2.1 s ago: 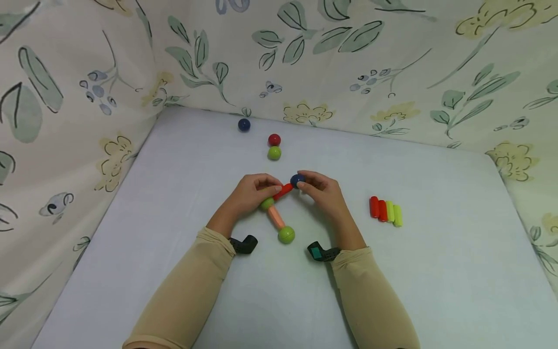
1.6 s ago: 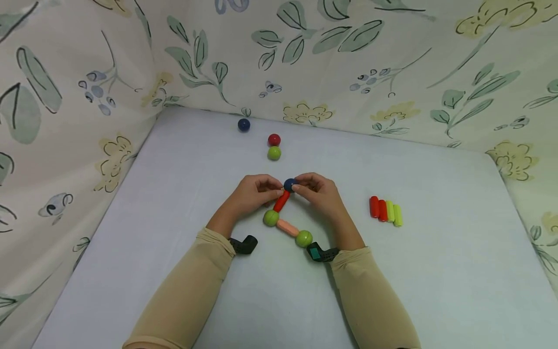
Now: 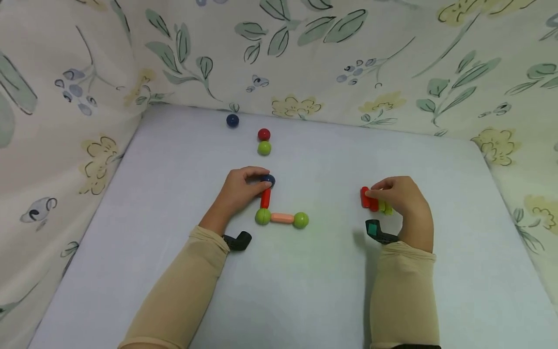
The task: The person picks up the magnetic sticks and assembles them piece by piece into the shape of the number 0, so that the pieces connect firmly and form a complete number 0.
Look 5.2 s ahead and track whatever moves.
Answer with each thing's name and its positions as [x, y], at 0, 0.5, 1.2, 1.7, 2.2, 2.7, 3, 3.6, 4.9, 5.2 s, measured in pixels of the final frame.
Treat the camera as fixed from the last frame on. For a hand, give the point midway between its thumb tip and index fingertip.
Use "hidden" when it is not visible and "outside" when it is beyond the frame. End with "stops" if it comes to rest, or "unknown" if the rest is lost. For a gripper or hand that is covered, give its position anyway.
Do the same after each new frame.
red magnetic stick: [364, 197] [342, 191] [295, 188] [292, 187] [288, 187] stops
right hand: [371, 193] [342, 191] [292, 189] [286, 189] [284, 189] [284, 189] [286, 190] [286, 187] stops

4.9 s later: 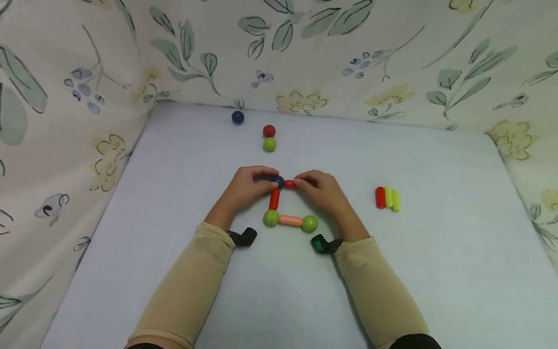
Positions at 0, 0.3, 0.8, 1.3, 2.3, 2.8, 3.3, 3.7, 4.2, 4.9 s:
dark blue magnetic ball: [277, 182] [276, 183] [267, 176] stops
red magnetic stick: [275, 199] [273, 200] [264, 193] [262, 195] [260, 194] [260, 192] stops
green magnetic ball: [271, 218] [270, 220] [261, 211] [257, 213] [253, 212] [254, 210] [260, 211] stops
peach magnetic stick: [290, 221] [290, 222] [281, 213] [276, 213] [273, 213] [273, 209] [279, 208] [281, 207] [280, 211] [280, 212]
green magnetic ball: [310, 224] [309, 224] [300, 215] [294, 212] [291, 213] [292, 209] [298, 205] [299, 203] [299, 212] [299, 213]
red magnetic stick: [294, 184] [292, 185] [284, 178] [283, 183] [282, 184] [282, 180] stops
green magnetic ball: [269, 144] [269, 144] [269, 144] [269, 144] [303, 169] [301, 180] stops
left hand: [278, 180] [279, 180] [270, 175] stops
right hand: [294, 181] [293, 183] [293, 178] [270, 149] [294, 172] [292, 183] [292, 175] [292, 174] [287, 182] [293, 177]

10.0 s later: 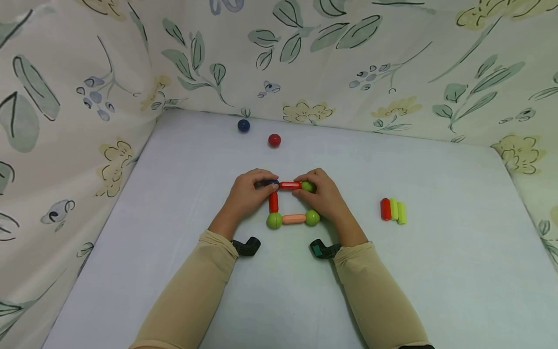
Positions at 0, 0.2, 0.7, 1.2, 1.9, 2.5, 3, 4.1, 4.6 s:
green magnetic ball: [275, 221] [275, 221] [275, 221] [274, 222] [274, 219] [274, 218] [269, 211] [265, 215] [265, 215]
peach magnetic stick: [294, 219] [294, 219] [294, 219] [294, 219] [293, 218] [294, 217] [288, 209] [284, 217] [285, 218]
green magnetic ball: [312, 217] [313, 218] [313, 217] [312, 217] [312, 217] [312, 216] [306, 207] [304, 219] [303, 220]
red magnetic stick: [290, 185] [290, 186] [290, 185] [289, 185] [290, 183] [289, 182] [283, 175] [288, 183] [289, 183]
green magnetic ball: [308, 186] [308, 186] [308, 185] [305, 185] [306, 182] [306, 180] [299, 174] [305, 184] [306, 184]
left hand: [277, 183] [277, 182] [279, 183] [278, 184] [278, 182] [276, 180] [269, 174] [274, 178] [274, 179]
right hand: [294, 187] [294, 187] [294, 185] [295, 186] [296, 181] [298, 179] [300, 176] [386, 193] [390, 204]

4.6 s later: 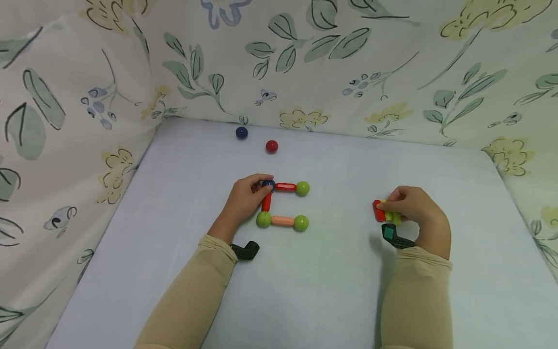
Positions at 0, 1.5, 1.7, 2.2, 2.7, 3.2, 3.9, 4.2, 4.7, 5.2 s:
red magnetic stick: [379, 210] [339, 189] [329, 186] [319, 187] stops
pair of lime yellow magnetic sticks: [392, 215] hidden [376, 199] stops
right hand: [385, 206] [341, 191] [329, 188] [313, 189] [306, 193] [306, 192] [308, 192] [308, 188] [303, 188] [302, 188]

